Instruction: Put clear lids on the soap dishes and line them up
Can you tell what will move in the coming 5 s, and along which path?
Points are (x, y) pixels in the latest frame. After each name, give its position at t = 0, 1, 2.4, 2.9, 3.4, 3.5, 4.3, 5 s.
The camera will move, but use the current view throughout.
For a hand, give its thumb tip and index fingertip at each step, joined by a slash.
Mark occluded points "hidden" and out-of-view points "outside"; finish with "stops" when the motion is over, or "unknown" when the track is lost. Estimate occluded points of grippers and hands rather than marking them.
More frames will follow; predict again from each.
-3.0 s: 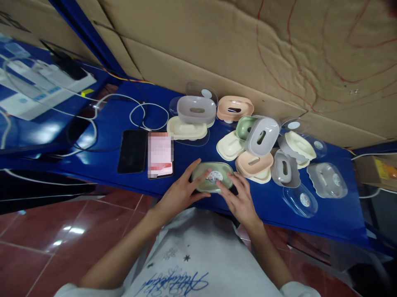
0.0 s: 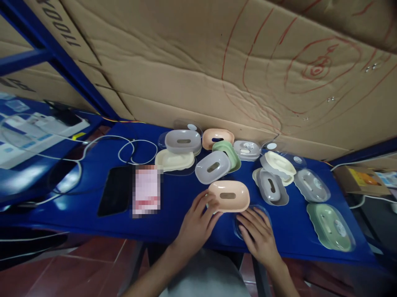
peach soap dish: (228, 196) (219, 210) (306, 193) (333, 187) stops
clear lid: (253, 223) (254, 207) (310, 192) (335, 186) stops
gray soap dish: (213, 167) (213, 167) (213, 167) (212, 172) (220, 204) (216, 204) (206, 185) (219, 175)
cream soap dish tray: (214, 172) (214, 172) (214, 172) (214, 172) (214, 172) (214, 172) (225, 185) (221, 189)
gray soap dish: (272, 186) (272, 186) (272, 186) (272, 186) (275, 195) (269, 189) (274, 195) (274, 195)
left hand: (219, 211)/(222, 205) (206, 225)/(211, 219) (203, 218)/(206, 197) (206, 193)/(209, 183) (206, 225)/(217, 218) (202, 225)/(211, 219) (201, 204)/(204, 198) (211, 191)/(216, 182)
right hand: (244, 226)/(236, 219) (249, 217)/(251, 199) (301, 208)/(321, 187) (341, 180)/(343, 177) (273, 212)/(268, 204) (272, 209)/(266, 198) (233, 188)/(224, 172) (229, 187)/(225, 177)

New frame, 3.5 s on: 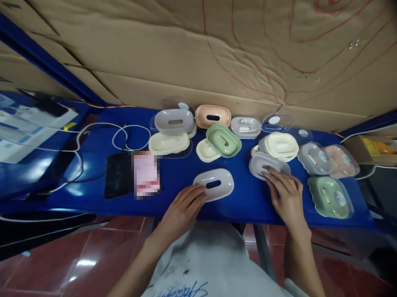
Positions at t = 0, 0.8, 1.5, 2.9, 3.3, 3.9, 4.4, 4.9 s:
gray soap dish: (213, 184) (202, 166) (215, 156) (210, 180) (207, 172) (208, 171) (209, 181) (208, 185)
cream soap dish tray: (208, 150) (222, 164) (216, 168) hidden hidden hidden hidden hidden
gray soap dish: (269, 167) (273, 172) (273, 172) (273, 172) (273, 172) (271, 171) (259, 162) (254, 165)
cream soap dish tray: (169, 143) (169, 143) (169, 143) (205, 164) (187, 157) (182, 148) stops
left hand: (200, 203)/(209, 197) (198, 184)/(200, 178) (207, 172)/(212, 163) (197, 179)/(200, 173) (182, 174)/(183, 168) (201, 190)/(204, 180) (201, 197)/(205, 192) (202, 199)/(205, 194)
right hand: (271, 185)/(265, 175) (230, 167)/(220, 152) (226, 166)/(221, 157) (221, 180)/(219, 156) (212, 185)/(201, 181) (262, 184)/(258, 177) (250, 168)/(254, 155) (238, 140)/(240, 120)

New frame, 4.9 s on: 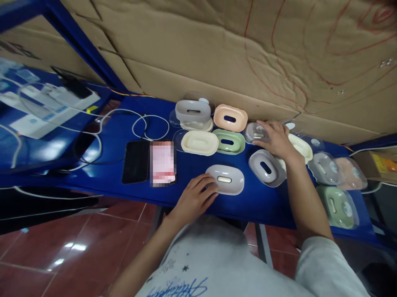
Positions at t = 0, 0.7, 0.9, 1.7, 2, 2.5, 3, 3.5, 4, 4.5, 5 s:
gray soap dish: (225, 180) (222, 176) (224, 176) (289, 198) (304, 196) stops
gray soap dish: (267, 167) (267, 167) (267, 167) (267, 167) (267, 167) (228, 184) (233, 192) (233, 177) (230, 176) (235, 174) (238, 177)
clear lid: (259, 131) (223, 175) (225, 175) (290, 197) (305, 194) (308, 193) stops
cream soap dish tray: (283, 157) (283, 157) (283, 157) (283, 157) (283, 157) (285, 163) (256, 175) hidden hidden hidden hidden
clear lid: (182, 141) (182, 141) (182, 141) (182, 141) (182, 141) (182, 141) (182, 141) (182, 141) (184, 140) (201, 166) (228, 174)
left hand: (216, 193)/(220, 189) (217, 191)/(214, 165) (217, 191)/(216, 166) (223, 192)/(229, 172) (248, 190)/(263, 177) (219, 200)/(223, 198) (228, 179)/(235, 179) (221, 187)/(229, 178) (191, 156)/(192, 141) (211, 171)/(206, 165) (212, 170)/(212, 165)
right hand: (253, 141)/(256, 121) (220, 191)/(221, 172) (223, 191)/(225, 172) (280, 211)/(300, 200) (291, 204)/(309, 193) (264, 178)/(263, 165) (245, 203)/(238, 194) (238, 195)/(235, 181) (234, 195)/(228, 185) (236, 191)/(232, 180) (238, 193)/(252, 182)

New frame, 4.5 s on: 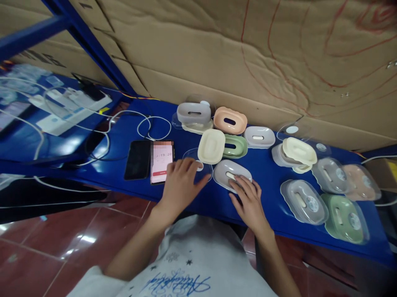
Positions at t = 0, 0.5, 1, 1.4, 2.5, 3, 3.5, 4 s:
gray soap dish: (232, 176) (233, 179) (229, 175) (233, 175) (264, 169) stops
cream soap dish tray: (212, 146) (212, 146) (212, 146) (212, 146) (212, 146) (196, 154) (205, 170) (207, 193)
clear lid: (197, 166) (219, 175) (230, 172) (233, 173) (266, 167) stops
gray soap dish: (284, 156) (284, 156) (284, 156) (284, 156) (285, 156) (265, 164) (242, 184) (218, 179)
left hand: (208, 172)/(203, 166) (204, 170)/(206, 166) (216, 171)/(219, 159) (226, 187)/(226, 161) (225, 195)/(234, 180) (209, 177)/(208, 162) (198, 189)/(208, 187) (201, 196)/(211, 185)
right hand: (232, 194)/(229, 182) (234, 196)/(245, 184) (234, 190)/(233, 175) (236, 192)/(236, 178) (281, 171)/(281, 157) (268, 181)/(263, 170) (242, 201)/(240, 191) (218, 199)/(206, 190)

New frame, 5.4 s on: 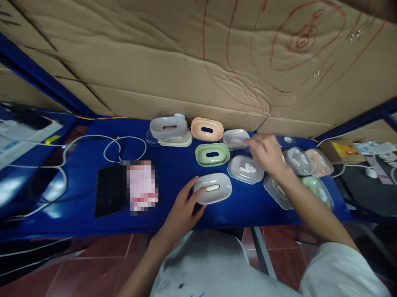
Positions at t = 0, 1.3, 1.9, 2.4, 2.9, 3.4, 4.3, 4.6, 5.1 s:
green soap dish: (212, 154) (212, 154) (212, 154) (212, 154) (212, 154) (212, 154) (212, 154) (210, 154) (206, 185)
gray soap dish: (212, 188) (209, 187) (265, 140) stops
cream soap dish tray: (269, 149) (269, 149) (269, 149) (272, 158) (273, 155) (213, 185) (204, 193) (197, 190) (196, 204)
cream soap dish tray: (267, 164) (267, 164) (267, 164) (267, 164) (267, 164) (269, 161) (243, 154) (248, 153) (248, 153)
clear lid: (262, 142) (210, 184) (266, 138) stops
left hand: (202, 202)/(207, 187) (204, 200)/(200, 175) (209, 204)/(210, 183) (211, 206)/(218, 194) (224, 208)/(231, 190) (208, 200)/(200, 178) (196, 205)/(201, 203) (193, 204)/(196, 202) (193, 206)/(190, 188)
right hand: (249, 147)/(241, 141) (219, 199)/(206, 188) (266, 154)/(268, 136) (270, 157)/(266, 150) (270, 164)/(267, 159) (266, 164)/(261, 159) (245, 161)/(241, 154) (213, 164)/(211, 158) (213, 163)/(207, 166)

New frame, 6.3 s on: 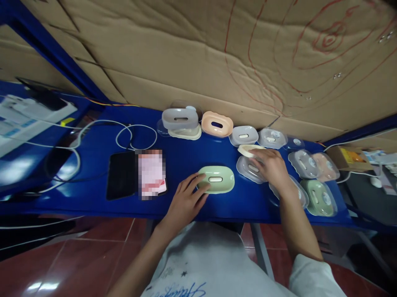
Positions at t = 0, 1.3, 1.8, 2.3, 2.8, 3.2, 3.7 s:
green soap dish: (215, 179) (210, 176) (210, 174) (208, 173) (206, 178) (207, 181) (216, 182)
cream soap dish tray: (251, 151) (224, 149) stops
clear lid: (162, 127) (171, 134) (169, 130) (209, 170) (206, 175) (206, 179) (217, 180)
gray soap dish: (180, 119) (180, 119) (180, 119) (180, 119) (180, 119) (180, 119) (191, 139)
left hand: (206, 193)/(211, 187) (178, 142)/(176, 126) (176, 146)/(166, 132) (203, 183)/(208, 171) (200, 193)/(205, 181) (195, 189)/(202, 178) (193, 152)/(193, 146)
right hand: (252, 158)/(249, 150) (218, 197)/(210, 189) (216, 198)/(211, 185) (219, 189)/(220, 170) (224, 191)/(214, 180) (218, 194)/(211, 182) (220, 198)/(221, 176)

